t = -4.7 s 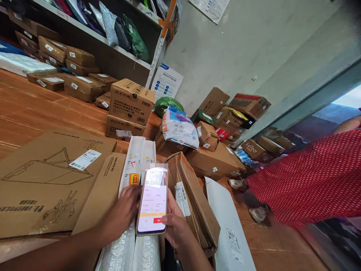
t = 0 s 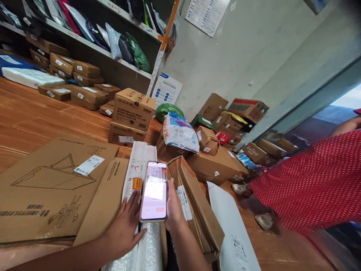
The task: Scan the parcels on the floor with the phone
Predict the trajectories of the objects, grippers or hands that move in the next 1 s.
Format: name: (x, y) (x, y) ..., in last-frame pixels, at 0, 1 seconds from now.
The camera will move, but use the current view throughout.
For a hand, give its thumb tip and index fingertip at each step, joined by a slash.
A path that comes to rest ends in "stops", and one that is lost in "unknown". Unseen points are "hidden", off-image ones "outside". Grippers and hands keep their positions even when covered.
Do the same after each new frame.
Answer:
right hand: (172, 176)/(155, 175) (171, 169)/(156, 166)

